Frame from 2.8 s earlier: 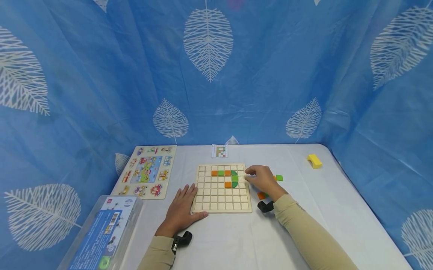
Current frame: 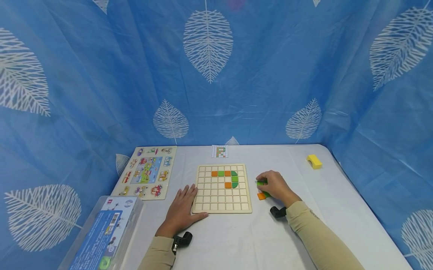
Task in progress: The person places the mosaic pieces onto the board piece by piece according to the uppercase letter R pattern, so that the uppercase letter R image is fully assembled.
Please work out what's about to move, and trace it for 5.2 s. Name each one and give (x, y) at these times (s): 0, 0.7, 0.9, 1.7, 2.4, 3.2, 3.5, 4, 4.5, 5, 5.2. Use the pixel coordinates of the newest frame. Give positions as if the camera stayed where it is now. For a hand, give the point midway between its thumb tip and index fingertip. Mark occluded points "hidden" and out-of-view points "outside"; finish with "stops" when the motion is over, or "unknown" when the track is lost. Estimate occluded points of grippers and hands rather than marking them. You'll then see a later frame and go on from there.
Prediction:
green square mosaic tile: (260, 183) (249, 181) (243, 181) (226, 183) (221, 185) stops
right hand: (259, 184) (248, 181) (242, 182) (225, 185) (219, 186) (221, 186) (222, 186) (224, 186) (230, 183) (241, 178) (245, 177)

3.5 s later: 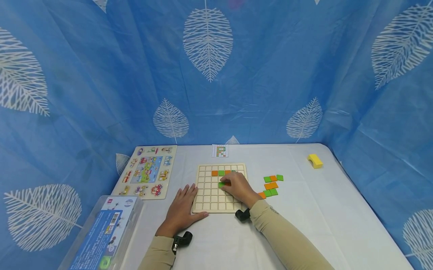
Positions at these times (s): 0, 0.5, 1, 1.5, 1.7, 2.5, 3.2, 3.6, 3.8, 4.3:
right hand: (222, 186) (224, 185) (231, 182) (241, 177) (245, 176) (264, 172) (266, 173) (266, 174) (266, 177) (266, 178)

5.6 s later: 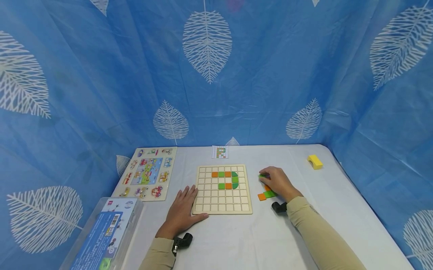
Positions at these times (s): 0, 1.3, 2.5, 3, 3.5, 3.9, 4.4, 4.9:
green square mosaic tile: (262, 176) (241, 176) (226, 177) (222, 177) (218, 178) (215, 178) stops
right hand: (261, 177) (239, 176) (224, 178) (221, 178) (215, 181) stops

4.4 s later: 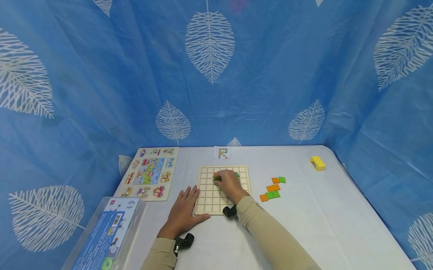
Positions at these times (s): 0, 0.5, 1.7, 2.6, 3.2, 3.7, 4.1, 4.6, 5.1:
right hand: (215, 181) (216, 180) (247, 175) (270, 174) (277, 176) (277, 177) stops

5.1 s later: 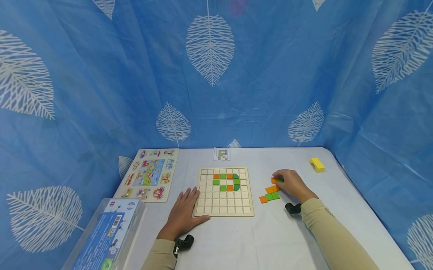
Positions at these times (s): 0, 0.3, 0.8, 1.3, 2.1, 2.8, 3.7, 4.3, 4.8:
orange square mosaic tile: (275, 181) (273, 179) (260, 180) (249, 180) (236, 182) (224, 186) (216, 189) stops
right hand: (276, 182) (274, 179) (262, 179) (250, 181) (237, 182) (225, 186) (216, 190) stops

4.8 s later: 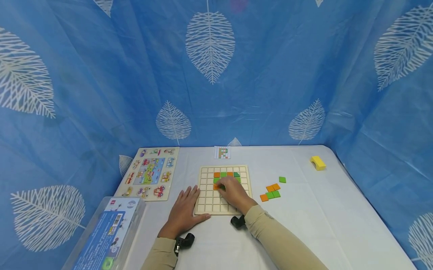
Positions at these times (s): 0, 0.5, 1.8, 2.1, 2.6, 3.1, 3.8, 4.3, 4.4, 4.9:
right hand: (218, 189) (221, 188) (253, 178) (269, 175) (286, 175) (289, 175) (286, 178) (284, 181) stops

